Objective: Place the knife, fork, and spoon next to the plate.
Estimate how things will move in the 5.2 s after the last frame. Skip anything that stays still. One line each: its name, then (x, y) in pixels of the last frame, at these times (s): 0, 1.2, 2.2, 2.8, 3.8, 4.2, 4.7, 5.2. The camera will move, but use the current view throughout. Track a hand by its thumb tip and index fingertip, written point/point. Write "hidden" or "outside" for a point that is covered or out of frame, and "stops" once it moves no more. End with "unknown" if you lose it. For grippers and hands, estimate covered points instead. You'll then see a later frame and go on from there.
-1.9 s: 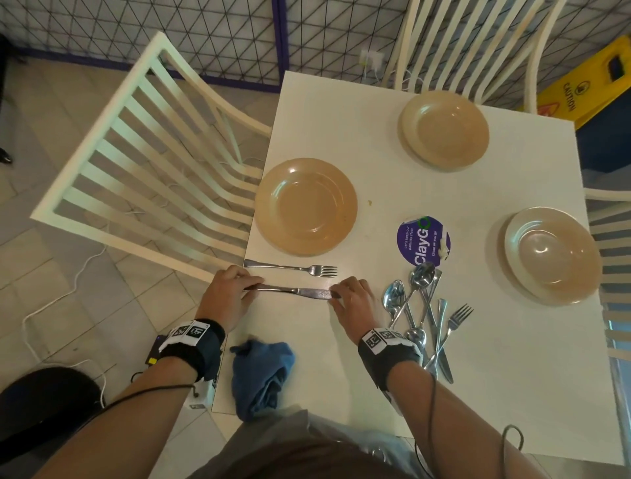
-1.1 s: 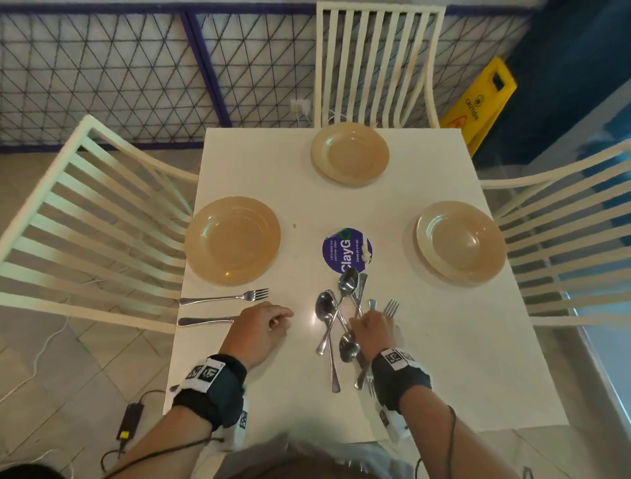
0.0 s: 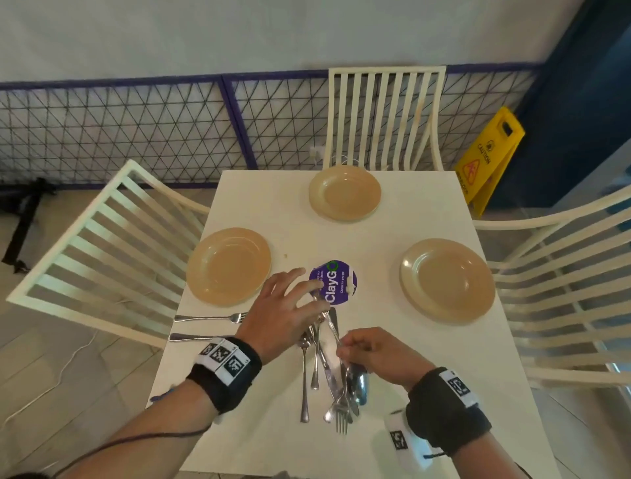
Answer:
long silver spoon: (338, 341) (232, 215) (237, 224) stops
silver fork: (352, 356) (352, 356) (352, 356) (352, 356) (433, 333) (379, 308) (284, 243) (293, 185)
left hand: (315, 318)/(325, 306) (209, 219)/(212, 214) (197, 217)/(202, 206) (286, 309)/(292, 304) (354, 368)/(360, 359) (335, 303)/(338, 296) (278, 223)/(274, 210) (296, 199)/(295, 183)
right hand: (339, 350)/(339, 357) (264, 216)/(262, 217) (282, 218)/(285, 225) (358, 315)/(359, 312) (452, 312)/(459, 317) (428, 315)/(426, 314) (300, 292)/(299, 295) (294, 214)/(294, 216)

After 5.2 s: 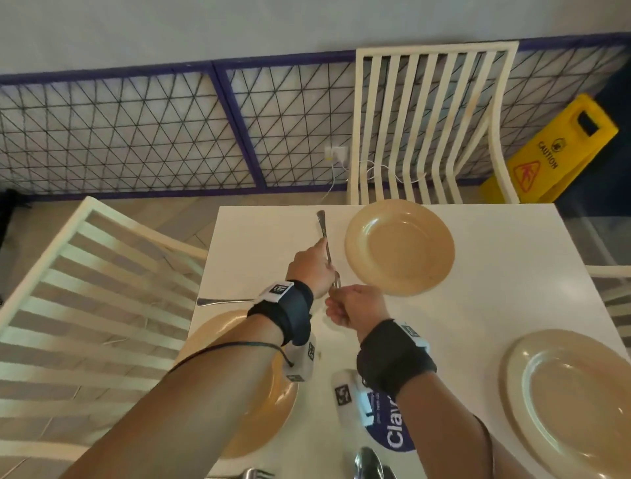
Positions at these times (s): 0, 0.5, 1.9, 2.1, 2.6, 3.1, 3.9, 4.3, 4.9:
silver fork: (328, 252) (336, 239) stops
left hand: (331, 267)/(326, 237) (334, 252)/(338, 233) (338, 282)/(345, 268) (361, 368)/(367, 357) outside outside outside outside outside
right hand: (330, 296)/(332, 302) (327, 276)/(327, 280) (381, 331)/(377, 335) (432, 420)/(431, 421) outside outside outside/(436, 474) (472, 468)/(463, 460) outside/(456, 470)

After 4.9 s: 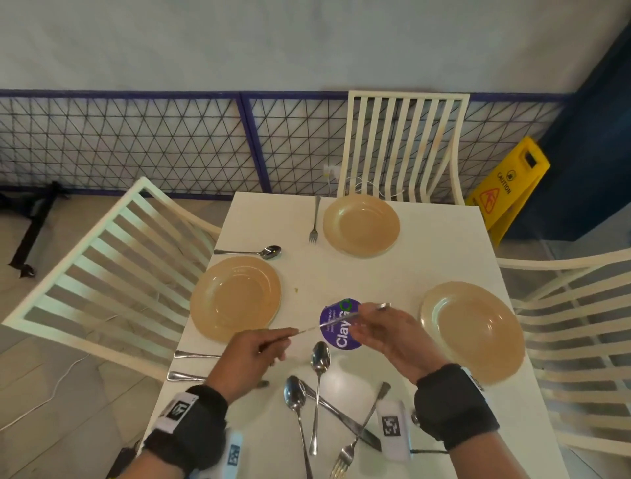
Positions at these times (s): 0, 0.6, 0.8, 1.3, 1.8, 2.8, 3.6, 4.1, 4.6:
silver table knife: (325, 324) (291, 280) (291, 251) (293, 211) (296, 210) (299, 210) (298, 214) (299, 213) hidden
left hand: (289, 343)/(301, 332) (263, 303)/(271, 293) (276, 285)/(281, 287) (297, 232)/(296, 235) (296, 229)/(301, 221) (306, 233)/(303, 219) (300, 232)/(307, 231) (301, 235)/(302, 226) unknown
right hand: (365, 308)/(358, 308) (329, 283)/(329, 280) (317, 243)/(318, 243) (297, 208)/(305, 200) (297, 203)/(307, 189) (297, 208)/(305, 200) (331, 248)/(333, 248) (322, 296)/(325, 291) unknown

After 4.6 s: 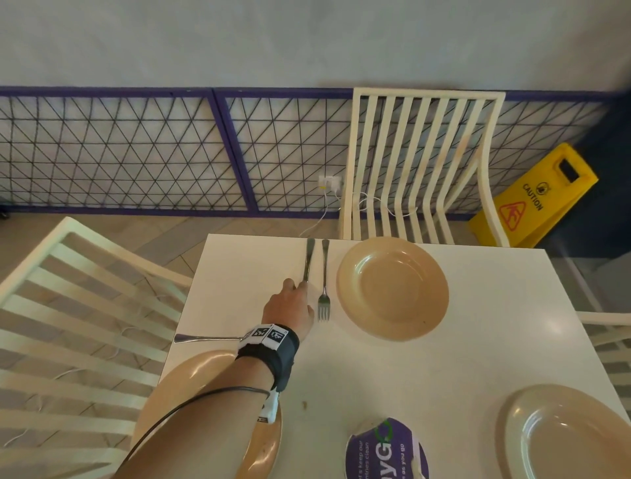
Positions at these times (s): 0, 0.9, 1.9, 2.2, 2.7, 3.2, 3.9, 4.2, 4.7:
long silver spoon: outside outside outside outside outside outside outside (498, 367) (468, 304)

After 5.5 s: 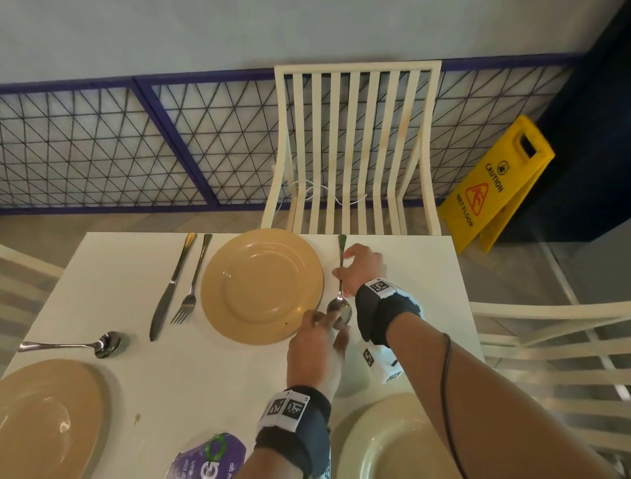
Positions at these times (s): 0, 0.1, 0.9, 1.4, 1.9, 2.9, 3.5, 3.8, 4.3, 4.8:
silver fork: outside outside outside outside outside outside outside (374, 458) (404, 369) (407, 375)
left hand: (348, 327)/(344, 315) (348, 326)/(345, 313) outside outside outside outside outside (295, 471)/(302, 473) (356, 370)/(362, 362) (366, 374)/(361, 366)
right hand: (334, 269)/(345, 256) (333, 268)/(344, 255) outside/(291, 465) outside outside outside outside outside (479, 380)/(479, 381) (483, 380)/(470, 380)

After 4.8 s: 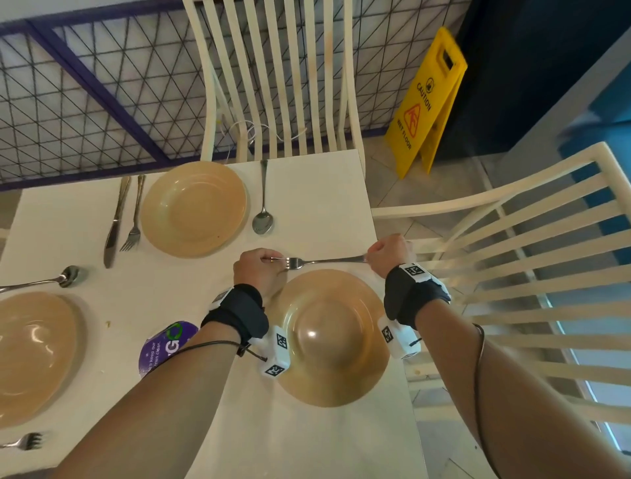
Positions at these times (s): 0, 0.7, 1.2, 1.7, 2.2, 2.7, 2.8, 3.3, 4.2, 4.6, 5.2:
silver fork: (320, 261) (323, 263) (324, 266) (324, 266) (324, 266) (319, 266) (320, 268) (324, 282) (330, 282) stops
round beige plate: (328, 337) (328, 337) (328, 337) (334, 351) (341, 366) stops
silver table knife: outside outside outside outside outside outside outside outside outside (186, 478) (190, 453)
left hand: (285, 263)/(282, 258) (284, 265)/(282, 259) (279, 260)/(273, 260) (280, 343)/(277, 315) (272, 319)/(267, 306) (274, 266)/(278, 264) (274, 268)/(281, 269) (278, 285)/(285, 286) (158, 387)/(166, 377) outside/(124, 470) outside
right hand: (375, 254)/(367, 257) (378, 260)/(371, 263) (385, 258)/(379, 260) (389, 341)/(387, 334) (407, 306)/(399, 303) (361, 265)/(353, 258) (363, 267)/(354, 262) (371, 277)/(360, 275) (273, 363)/(267, 356) outside/(182, 477) (173, 474)/(183, 458)

